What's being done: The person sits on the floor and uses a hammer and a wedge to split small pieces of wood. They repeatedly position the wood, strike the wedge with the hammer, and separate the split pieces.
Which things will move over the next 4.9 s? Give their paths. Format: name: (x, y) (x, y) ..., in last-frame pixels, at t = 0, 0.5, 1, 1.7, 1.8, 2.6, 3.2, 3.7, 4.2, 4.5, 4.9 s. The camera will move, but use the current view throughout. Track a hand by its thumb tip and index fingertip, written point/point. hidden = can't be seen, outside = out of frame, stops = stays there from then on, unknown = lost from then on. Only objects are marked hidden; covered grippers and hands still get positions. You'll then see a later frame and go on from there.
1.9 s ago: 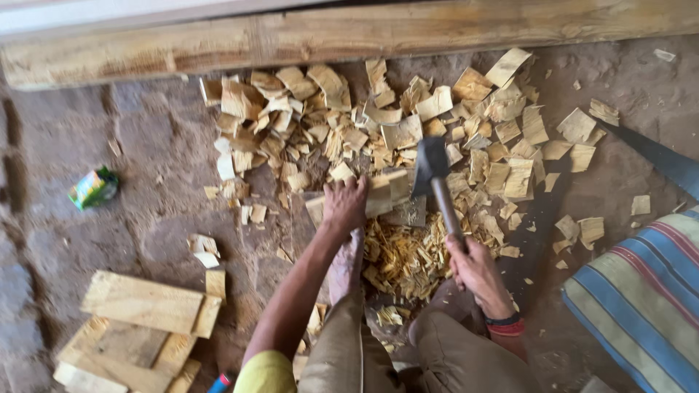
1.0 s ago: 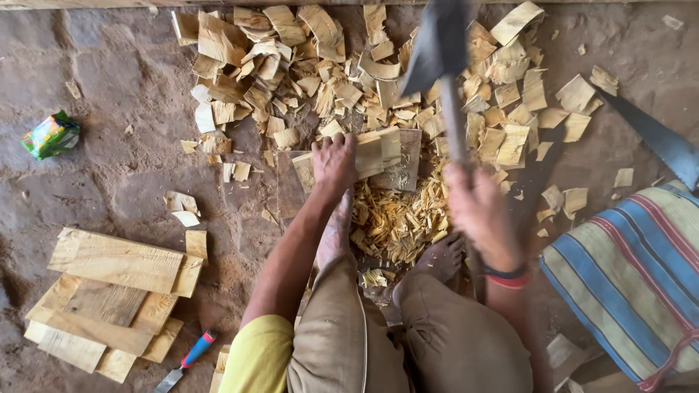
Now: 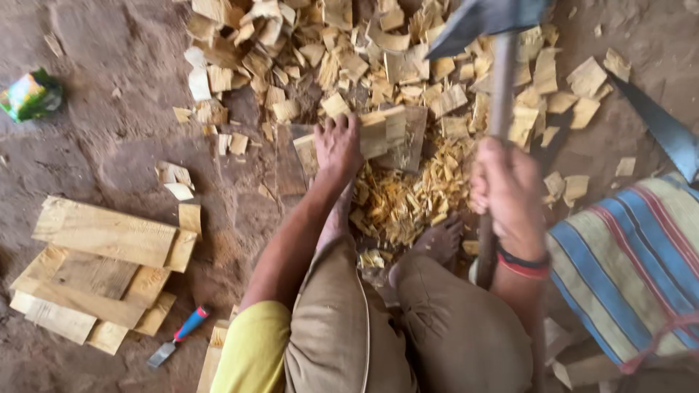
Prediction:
adze with dark metal head and wooden handle: (502, 82) (471, 99) (437, 117) (462, 101) (517, 83) (536, 82) (543, 94) (485, 102) (438, 121) (519, 98) (437, 131)
left hand: (346, 152)/(353, 117) (344, 152)/(352, 113) (346, 147)/(349, 112) (343, 156)/(353, 119) (343, 154)/(351, 118) (341, 158)/(349, 126) (338, 155)/(346, 124) (340, 156)/(345, 123) (343, 149)/(347, 109) (334, 161)/(341, 125) (335, 159)/(339, 120)
right hand: (489, 151)/(482, 167) (468, 156)/(462, 172) (434, 160)/(433, 179) (461, 152)/(455, 172) (502, 145)/(495, 162) (515, 130)/(503, 147) (513, 143)/(503, 158) (476, 155)/(470, 167) (436, 165)/(431, 177) (502, 133)/(494, 151) (440, 178)/(434, 188)

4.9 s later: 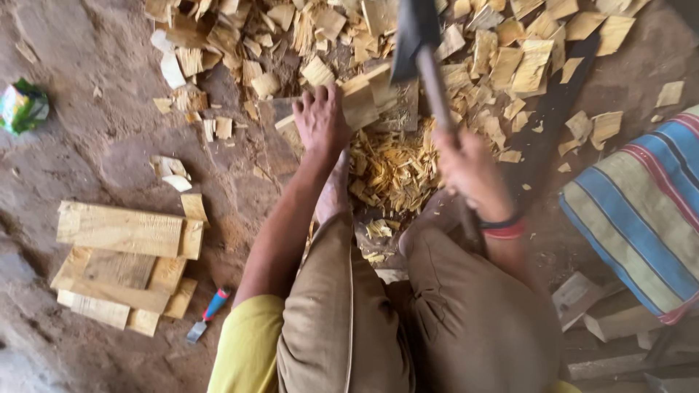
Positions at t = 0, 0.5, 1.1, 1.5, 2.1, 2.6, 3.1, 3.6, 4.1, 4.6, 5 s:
adze with dark metal head and wooden handle: (433, 82) (414, 86) (406, 112) (448, 51) (424, 76) (425, 112) (423, 111) (418, 111) (416, 115) (409, 116) (407, 117)
short wooden board with chopped ends: (336, 106) (331, 110) (331, 112) (333, 106) (332, 104) (332, 104) (303, 97) (305, 147) (310, 147) (312, 142) (318, 107)
left hand: (332, 126)/(331, 83) (324, 125)/(329, 90) (323, 131)/(327, 92) (327, 127)/(329, 90) (326, 124)/(330, 91) (362, 133)/(342, 60) (309, 122)/(280, 53) (304, 173)/(299, 115) (304, 176)/(305, 120) (307, 171)/(307, 110) (336, 135)/(327, 70)
right hand: (440, 135)/(435, 146) (414, 133)/(416, 146) (411, 147)/(415, 163) (447, 103)/(445, 124) (430, 130)/(427, 144) (427, 154)/(431, 170) (423, 148)/(429, 165) (419, 148)/(424, 166) (417, 153)/(422, 170) (410, 156)/(416, 175) (407, 156)/(415, 175)

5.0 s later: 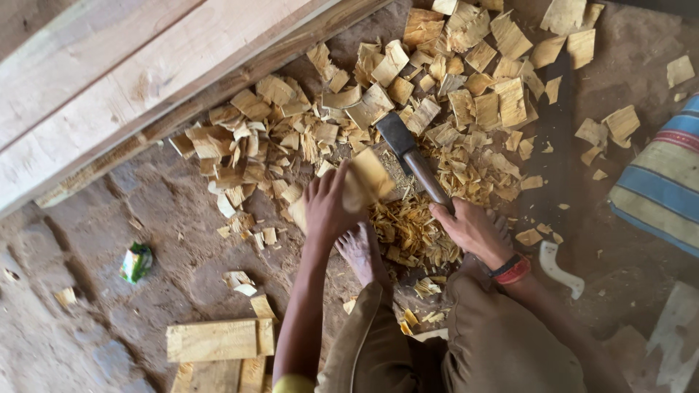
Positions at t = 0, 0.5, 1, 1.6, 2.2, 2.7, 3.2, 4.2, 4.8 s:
adze with dark metal head and wooden handle: (423, 175) (432, 168) (415, 144) (411, 153) (421, 172) (441, 143) (437, 125) (429, 140) (423, 135)
short wooden board with chopped ends: (342, 192) (350, 186) (360, 186) (360, 184) (361, 184) (354, 177) (303, 204) (342, 219) (347, 226)
left hand: (365, 209)/(340, 161) (370, 205)/(349, 158) (367, 196)/(359, 168) (380, 188)/(361, 160) (369, 191)/(358, 151) (381, 195)/(350, 146) (306, 263)/(276, 185) (345, 240)/(329, 194) (354, 229)/(328, 200)
right hand: (435, 209)/(451, 223) (447, 202)/(458, 219) (439, 184)/(448, 196) (431, 184)/(442, 196) (435, 196)/(444, 209) (454, 177)/(462, 190) (449, 149)/(465, 169) (439, 165)/(452, 170) (431, 158)/(453, 162)

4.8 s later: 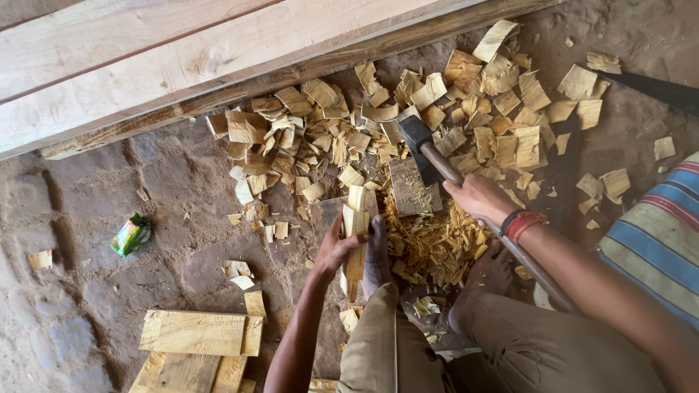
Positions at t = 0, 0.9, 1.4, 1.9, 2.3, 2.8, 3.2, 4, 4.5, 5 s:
adze with dark metal head and wooden handle: (441, 164) (440, 163) (444, 160) (454, 157) (458, 157) (458, 155) (457, 135) (453, 125) (451, 141) (459, 161)
short wooden board with chopped ends: (355, 237) (374, 210) (379, 212) (400, 212) (415, 225) (398, 217) (330, 235) (332, 279) (354, 213) (376, 177)
left hand: (365, 239)/(337, 210) (385, 242)/(351, 185) (392, 251)/(358, 186) (420, 252)/(387, 196) (432, 245)/(388, 208) (416, 253)/(370, 201) (315, 243)/(324, 216) (330, 299)/(335, 266) (359, 216)/(349, 186) (394, 197)/(383, 146)
right hand: (446, 186)/(464, 194) (446, 184)/(462, 201) (451, 183)/(468, 196) (459, 178)/(473, 194) (465, 178)/(480, 194) (465, 173)/(486, 196) (459, 148)/(476, 167) (455, 142)/(484, 145) (456, 156)/(483, 171) (469, 183)/(482, 194)

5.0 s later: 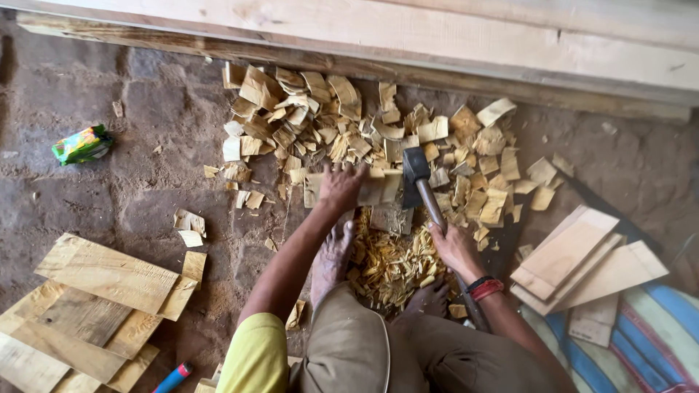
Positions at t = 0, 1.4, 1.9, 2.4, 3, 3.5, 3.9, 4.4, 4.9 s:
adze with dark metal head and wooden handle: (429, 200) (399, 214) (394, 212) (432, 221) (435, 192) (402, 226) (433, 184) (499, 164) (438, 182)
short wooden board with chopped ends: (353, 188) (318, 192) (314, 210) (333, 214) (339, 210) (335, 212) (338, 211) (337, 211) (323, 210)
left hand: (362, 211)/(369, 162) (338, 217)/(348, 165) (325, 218)/(335, 180) (338, 221)/(347, 190) (342, 218)/(345, 191) (343, 218)/(347, 194) (333, 216)/(342, 192) (337, 219)/(343, 191) (339, 219)/(334, 193)
right hand: (431, 221)/(437, 235) (402, 241)/(400, 259) (389, 245)/(395, 256) (437, 256)/(427, 265) (441, 233)/(431, 239) (410, 253)/(410, 269) (440, 226)/(433, 240) (492, 217)/(482, 232) (444, 231)/(442, 248)

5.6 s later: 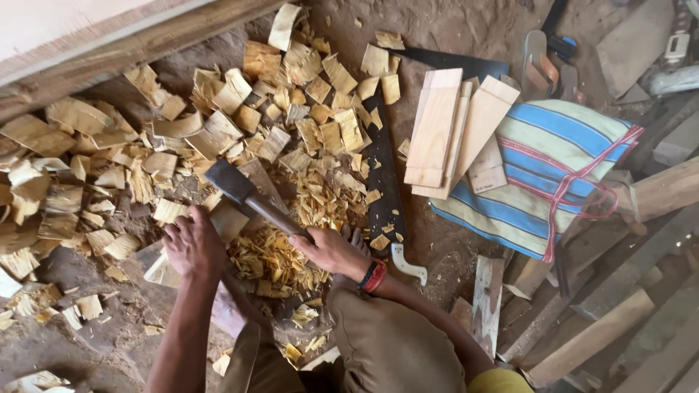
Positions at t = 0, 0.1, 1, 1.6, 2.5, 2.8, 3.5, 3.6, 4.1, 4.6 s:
adze with dark metal head and wooden handle: (271, 214) (274, 214) (296, 196) (285, 168) (325, 102) (284, 163) (297, 138) (326, 103) (305, 172) (294, 179)
short wooden board with chopped ends: (200, 240) (201, 240) (221, 222) (219, 223) (223, 220) (222, 222) (225, 218) (224, 218) (226, 214) (234, 200)
left hand: (206, 238)/(192, 211) (208, 238)/(195, 210) (227, 218)/(211, 186) (221, 229)/(216, 196) (222, 230)/(215, 193) (226, 228)/(212, 197) (225, 226)/(213, 195) (226, 225)/(216, 196) (228, 220)/(211, 189) (238, 205)/(214, 178)
right hand: (296, 241)/(304, 250) (297, 243)/(306, 251) (322, 222)/(329, 234) (307, 203)/(316, 219) (345, 156)/(346, 180) (310, 199)/(315, 217) (329, 179)/(331, 192) (356, 154)/(358, 175) (333, 202)/(337, 212) (314, 191)/(325, 204)

